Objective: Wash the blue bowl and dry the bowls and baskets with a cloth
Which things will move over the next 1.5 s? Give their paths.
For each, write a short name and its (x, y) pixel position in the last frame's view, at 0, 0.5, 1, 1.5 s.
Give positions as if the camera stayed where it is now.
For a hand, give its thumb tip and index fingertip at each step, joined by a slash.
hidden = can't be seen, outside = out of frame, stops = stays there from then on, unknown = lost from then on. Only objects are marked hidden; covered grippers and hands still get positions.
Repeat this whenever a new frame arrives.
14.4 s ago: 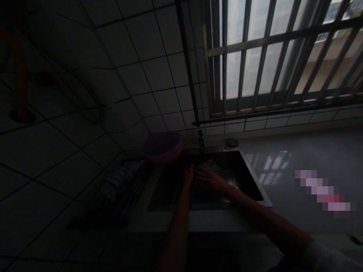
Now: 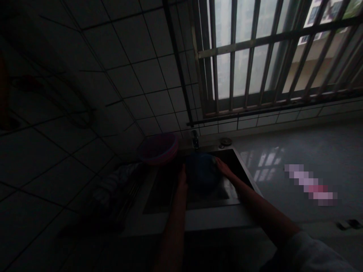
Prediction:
blue plastic bowl: (202, 173) (203, 173) (159, 133) (157, 145)
green scrubbing cloth: (214, 161) (217, 179) (207, 186) hidden
right hand: (214, 159)/(211, 158) (214, 180)/(215, 180) (209, 188)/(208, 186) (213, 171)/(210, 169)

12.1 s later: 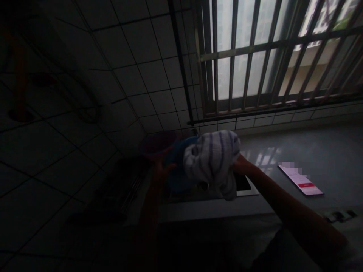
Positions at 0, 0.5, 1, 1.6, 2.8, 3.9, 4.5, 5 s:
blue plastic bowl: (184, 165) (198, 175) (189, 163) (195, 174) (187, 164) (190, 160) (202, 174) (188, 152)
striped white towel: hidden (193, 163) (204, 156) (193, 165) (215, 163) (217, 164) (203, 159) (215, 160)
left hand: (177, 163)/(172, 149) (190, 164)/(188, 149) (181, 161)/(174, 147) (183, 164)/(184, 152) (165, 169)/(163, 169) (172, 169)/(168, 167) (192, 161)/(191, 154) (173, 166)/(172, 164)

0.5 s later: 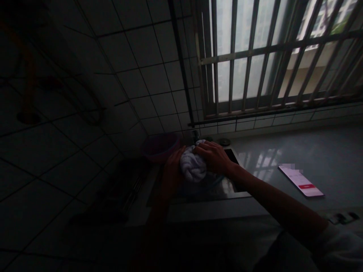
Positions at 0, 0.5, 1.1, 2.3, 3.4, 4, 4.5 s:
blue plastic bowl: (199, 175) (189, 164) (196, 174) (188, 164) (190, 161) (203, 174) (189, 153)
striped white towel: (193, 163) (205, 156) (194, 166) (215, 164) (218, 164) (203, 159) (215, 161)
left hand: (191, 164)/(189, 150) (181, 162)/(175, 148) (184, 164)/(185, 153) (166, 169)/(164, 169) (173, 170)/(169, 168) (193, 161)/(192, 155) (173, 166)/(173, 165)
right hand: (199, 158)/(194, 155) (212, 155)/(206, 147) (204, 159)/(195, 155) (214, 160)/(217, 157) (214, 162)/(219, 159) (211, 158)/(205, 150) (210, 162)/(217, 157)

